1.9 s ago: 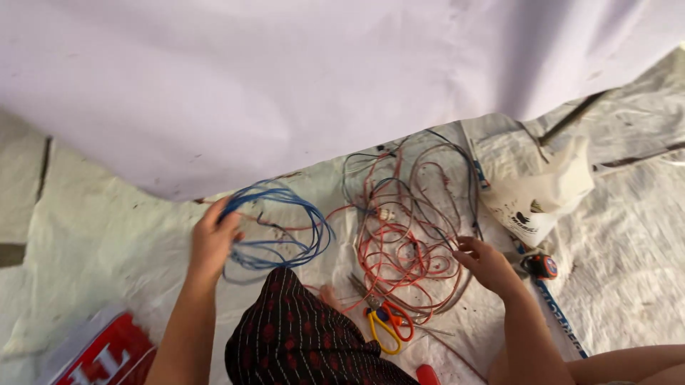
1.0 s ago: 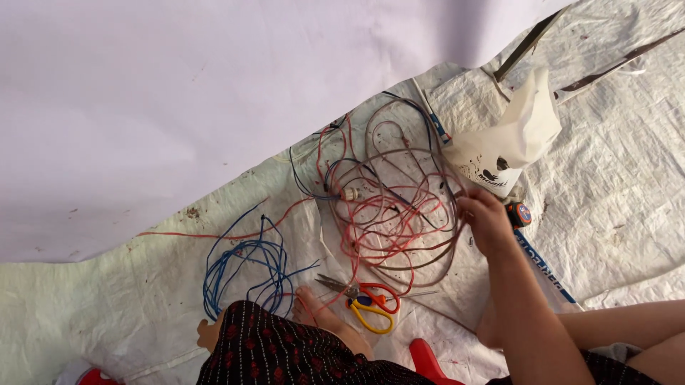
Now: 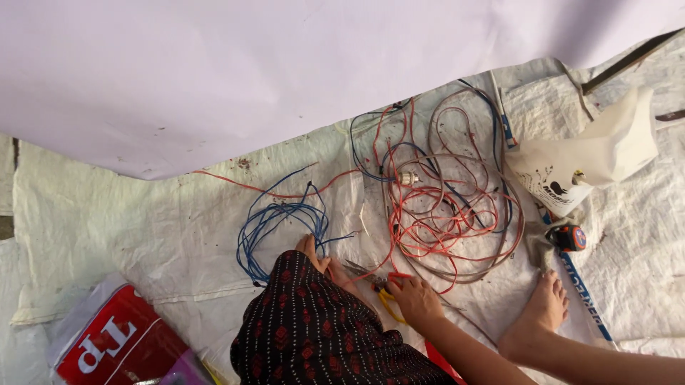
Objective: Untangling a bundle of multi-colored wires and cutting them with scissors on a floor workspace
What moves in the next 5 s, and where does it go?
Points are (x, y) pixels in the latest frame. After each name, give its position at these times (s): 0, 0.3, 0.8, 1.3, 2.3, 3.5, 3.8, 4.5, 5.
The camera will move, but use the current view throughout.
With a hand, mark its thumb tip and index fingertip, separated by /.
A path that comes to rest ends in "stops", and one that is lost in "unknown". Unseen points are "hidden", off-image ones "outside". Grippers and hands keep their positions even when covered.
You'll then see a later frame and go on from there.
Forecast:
tangle of red, grey and dark wires: (444, 205) (444, 205) (444, 205) (440, 208) (423, 241) (451, 264) (434, 269) (416, 243) (431, 249)
scissors with red and yellow handles: (387, 289) (409, 293) (426, 308) stops
left hand: (312, 258)/(292, 241) (325, 259)/(306, 235) (238, 261)/(229, 229) (406, 315)/(406, 266) (55, 220)/(169, 221) (450, 287)/(446, 246) (480, 266)/(486, 289) (132, 181)/(177, 190) (336, 200)/(346, 207)
right hand: (399, 296)/(392, 282) (427, 302)/(418, 293) (446, 276)/(456, 273) (438, 282)/(443, 267) (436, 254)/(438, 247) (583, 253)/(546, 243) (635, 209)/(607, 197) (451, 259)/(442, 255) (488, 232)/(469, 233)

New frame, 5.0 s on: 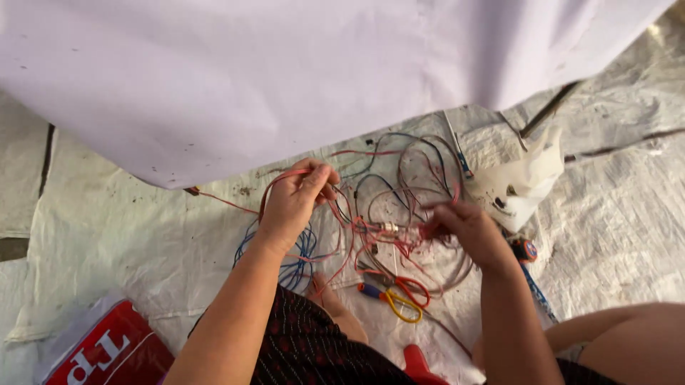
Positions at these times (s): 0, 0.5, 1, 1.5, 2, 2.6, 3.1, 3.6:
tangle of red, grey and dark wires: (396, 222) (421, 227) (410, 210) (373, 209) (357, 205) (369, 200) (385, 200) (385, 204)
scissors with red and yellow handles: (397, 292) (397, 292) (397, 292) (397, 292) (397, 292) (406, 272) (425, 252) (422, 254)
left hand: (325, 166)/(332, 176) (426, 259)/(412, 241) (333, 182)/(337, 184) (183, 129)/(213, 141) (181, 125)/(220, 113) (208, 137)/(219, 140) (228, 149)/(217, 140) (241, 142)/(207, 144)
right hand: (436, 209)/(425, 212) (448, 205)/(437, 203) (605, 187)/(589, 180) (636, 208)/(623, 195) (360, 252)/(357, 239) (391, 296)/(386, 288) (397, 296)/(395, 276) (411, 286)/(411, 288)

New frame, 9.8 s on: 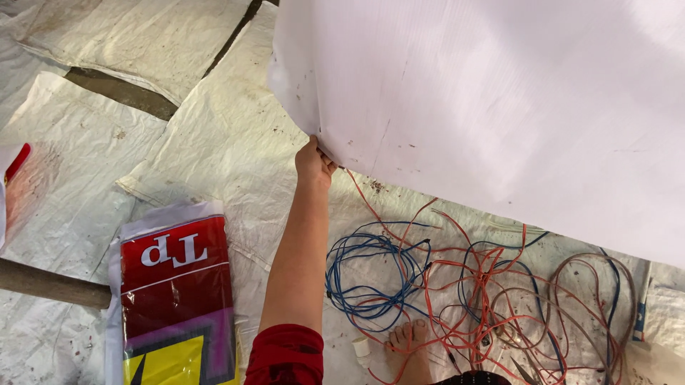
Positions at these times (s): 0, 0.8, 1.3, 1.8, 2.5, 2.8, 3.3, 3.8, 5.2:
scissors with red and yellow handles: hidden hidden outside outside outside outside (582, 311) (578, 310) (590, 308)
large white banner sheet: (492, 107) (499, 113) (525, 122) (512, 125) (523, 131) (525, 132) (516, 143) (508, 140) (504, 149)
left hand: (311, 136)/(319, 141) (275, 138)/(294, 137) (432, 208)/(433, 206) (481, 232)/(479, 230) (492, 243)/(491, 240) (489, 251)/(491, 249) (487, 268)/(485, 261) (489, 269)/(487, 261) (472, 250)/(477, 255)

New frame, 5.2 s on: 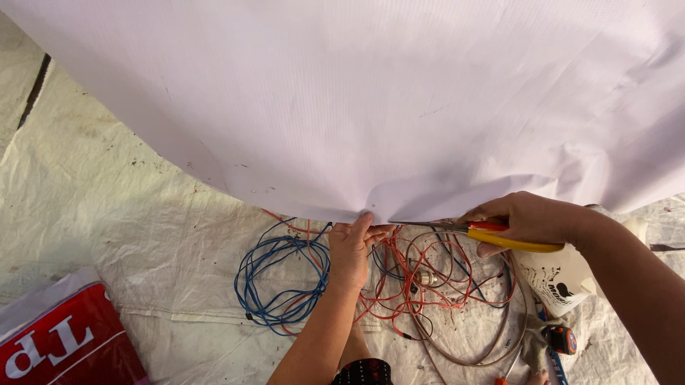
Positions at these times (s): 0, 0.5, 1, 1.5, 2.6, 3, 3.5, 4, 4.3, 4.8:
scissors with red and yellow handles: (482, 232) (495, 237) (482, 232) (480, 232) (477, 234) (475, 233) (476, 227) (473, 227) (466, 227) (460, 224)
left hand: (368, 218)/(376, 221) (369, 219)/(377, 220) (370, 221)/(377, 222) (372, 223)/(378, 226) (372, 221)/(374, 223) (374, 222)/(376, 223) (357, 216)/(355, 214) (360, 217)/(358, 213) (362, 218)/(357, 215) (346, 214)/(342, 208)
right hand: (480, 254)/(464, 224) (492, 254)/(480, 228) (480, 252)/(468, 228) (478, 254)/(465, 230) (473, 257)/(456, 227) (472, 257)/(456, 226) (472, 253)/(456, 221) (471, 250)/(455, 222) (464, 242)/(447, 222) (458, 248)/(444, 220)

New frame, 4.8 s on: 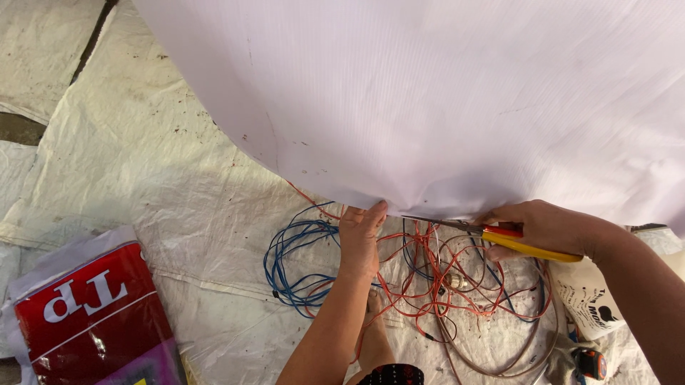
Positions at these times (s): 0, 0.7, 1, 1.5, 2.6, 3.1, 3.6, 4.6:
scissors with red and yellow handles: (496, 234) (492, 233) (490, 233) (489, 233) (480, 232) (478, 232) (471, 231) (463, 230)
left hand: (382, 208)/(378, 201) (383, 208)/(379, 200) (383, 207)/(380, 200) (375, 205)/(373, 196) (358, 201)/(355, 198) (360, 201)/(356, 197) (361, 201)/(359, 194) (348, 199)/(345, 196)
right hand: (491, 257)/(478, 228) (487, 254)/(476, 227) (485, 254)/(474, 226) (483, 255)/(473, 226) (476, 243)/(468, 225) (468, 250)/(464, 229) (463, 250)/(455, 225) (457, 246)/(446, 220)

